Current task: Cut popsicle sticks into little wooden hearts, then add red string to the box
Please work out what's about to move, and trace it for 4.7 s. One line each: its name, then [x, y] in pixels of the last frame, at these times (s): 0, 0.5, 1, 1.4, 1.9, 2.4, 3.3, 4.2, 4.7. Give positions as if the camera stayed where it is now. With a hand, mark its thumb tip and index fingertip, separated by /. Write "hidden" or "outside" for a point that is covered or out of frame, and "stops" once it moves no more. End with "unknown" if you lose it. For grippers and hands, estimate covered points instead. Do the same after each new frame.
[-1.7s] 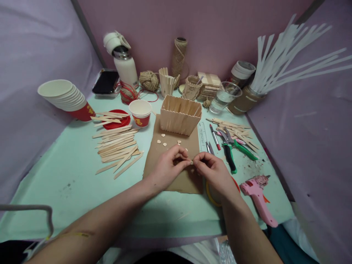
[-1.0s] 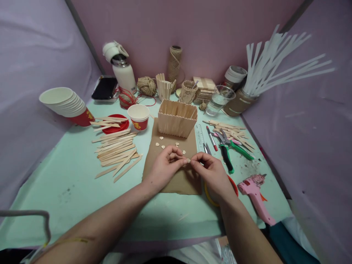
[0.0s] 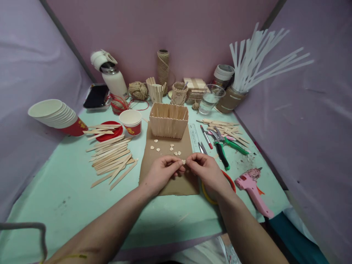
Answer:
green and black pruning shears: [221, 144] [221, 144] [221, 144] [221, 144] [221, 144] [221, 144] [221, 144] [221, 144] [235, 139]
wooden popsicle stick: hidden hidden hidden hidden hidden hidden [203, 181] [204, 192] [200, 187]
small wooden half-heart piece: [183, 162] [182, 162] [159, 165] stops
small wooden half-heart piece: [184, 162] [185, 162] [184, 155] [200, 145] hidden hidden hidden hidden hidden
left hand: [186, 160]/[185, 166] [186, 160]/[185, 166] [149, 138]/[152, 143] [136, 135]/[131, 135] [138, 138]/[144, 144] [168, 154]/[166, 164] [198, 196]/[198, 173] [198, 196]/[203, 195] [196, 192]/[200, 193]
right hand: [186, 160]/[186, 164] [186, 159]/[186, 165] [190, 155]/[188, 159] [204, 149]/[200, 146] [200, 198]/[197, 205] [242, 134]/[241, 136] [213, 172]/[210, 171] [226, 161]/[227, 162] [237, 143]/[240, 153]

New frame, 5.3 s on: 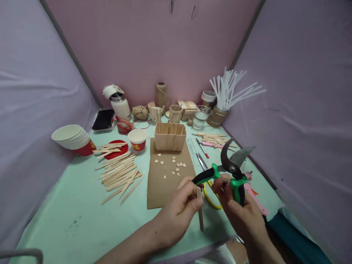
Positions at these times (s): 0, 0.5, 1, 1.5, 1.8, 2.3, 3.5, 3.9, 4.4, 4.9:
green and black pruning shears: [228, 172] [211, 187] [201, 200] [188, 209] [189, 210] [188, 210] [186, 210] [185, 209] stops
wooden popsicle stick: [200, 210] [198, 235] [174, 202] [173, 206] [174, 205] [173, 207] [171, 219] stops
left hand: [202, 198]/[201, 208] [198, 219]/[198, 227] [174, 189]/[175, 187] [173, 195]/[175, 192] [173, 194]/[175, 194] [173, 195]/[175, 194] [174, 195]/[172, 198] [174, 195]/[172, 198] [174, 194]/[173, 202] [176, 192]/[173, 202]
right hand: [226, 196]/[222, 191] [217, 234]/[189, 190] [201, 223]/[196, 189] [197, 234]/[189, 199] [197, 237]/[189, 199] [197, 237]/[185, 205] [200, 243]/[178, 217] [199, 242]/[176, 213] [196, 237]/[179, 221] [196, 235]/[182, 229]

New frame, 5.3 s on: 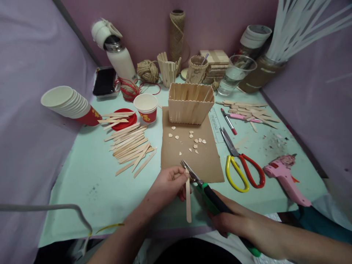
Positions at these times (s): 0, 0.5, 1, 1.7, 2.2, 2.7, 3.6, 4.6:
green and black pruning shears: [203, 188] [202, 187] [214, 185] [250, 179] [275, 157] [243, 173] [222, 182] [221, 183]
wooden popsicle stick: [188, 197] [188, 196] [184, 186] [200, 154] [211, 172] [211, 173] [201, 179] [201, 183]
left hand: [193, 173]/[190, 181] [193, 173]/[190, 183] [187, 164]/[185, 171] [197, 151]/[188, 148] [214, 178]/[204, 173] [219, 169]/[210, 162] [203, 165]/[202, 168] [204, 167]/[201, 170]
right hand: [216, 223]/[206, 215] [212, 218]/[204, 210] [227, 222]/[210, 205] [253, 215]/[229, 200] [254, 180]/[232, 163] [238, 201]/[222, 183] [230, 215]/[213, 178] [232, 216]/[211, 185]

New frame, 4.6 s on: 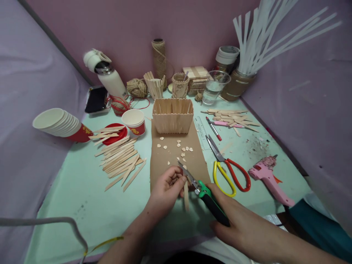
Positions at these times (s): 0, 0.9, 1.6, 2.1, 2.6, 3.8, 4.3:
green and black pruning shears: [202, 191] [209, 189] [198, 172] [224, 123] stops
wooden popsicle stick: [186, 192] [157, 174] [145, 171] [138, 169] stops
small wooden half-heart piece: [168, 163] [168, 163] hidden hidden hidden [179, 159] [182, 165]
small wooden half-heart piece: hidden hidden hidden hidden hidden [194, 143] [182, 167]
left hand: [187, 175]/[186, 179] [160, 163]/[161, 161] [161, 153]/[165, 148] [176, 160]/[180, 160] [174, 162]/[179, 161] [176, 161]/[179, 160] [183, 168]/[184, 164]
right hand: [215, 223]/[197, 193] [221, 217]/[207, 187] [198, 188]/[199, 161] [216, 128]/[231, 117] [198, 128]/[198, 131] [194, 141]/[196, 147] [180, 169]/[180, 172]

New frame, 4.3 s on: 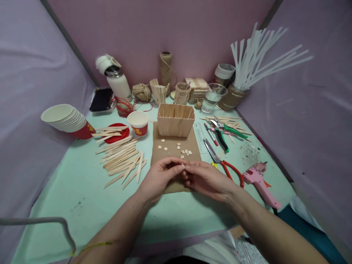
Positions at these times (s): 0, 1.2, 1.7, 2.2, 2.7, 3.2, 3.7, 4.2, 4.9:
small wooden half-heart piece: [184, 166] [186, 164] [186, 165] [187, 160] [188, 154] [187, 158] [188, 162] [184, 160] [182, 160]
left hand: [185, 166]/[185, 163] [183, 162]/[184, 165] [185, 166]/[184, 168] [182, 163]/[181, 165] [181, 161]/[180, 164] stops
right hand: [182, 167]/[182, 170] [192, 164]/[188, 167] [188, 164]/[186, 168] [189, 153]/[188, 155] [190, 154]/[189, 155] [187, 158]/[187, 157] [187, 159]/[188, 164] [185, 159]/[184, 161] [182, 159]/[184, 155]

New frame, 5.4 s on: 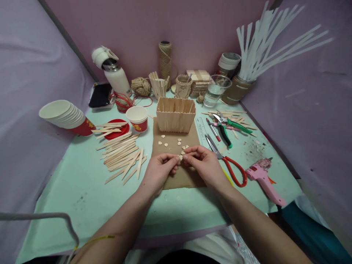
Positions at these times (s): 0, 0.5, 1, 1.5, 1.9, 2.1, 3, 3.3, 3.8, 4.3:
right hand: [183, 155]/[185, 152] [181, 156]/[185, 153] [181, 156]/[184, 153] [182, 156]/[182, 160] [183, 157]/[184, 162] [183, 157]/[183, 163] stops

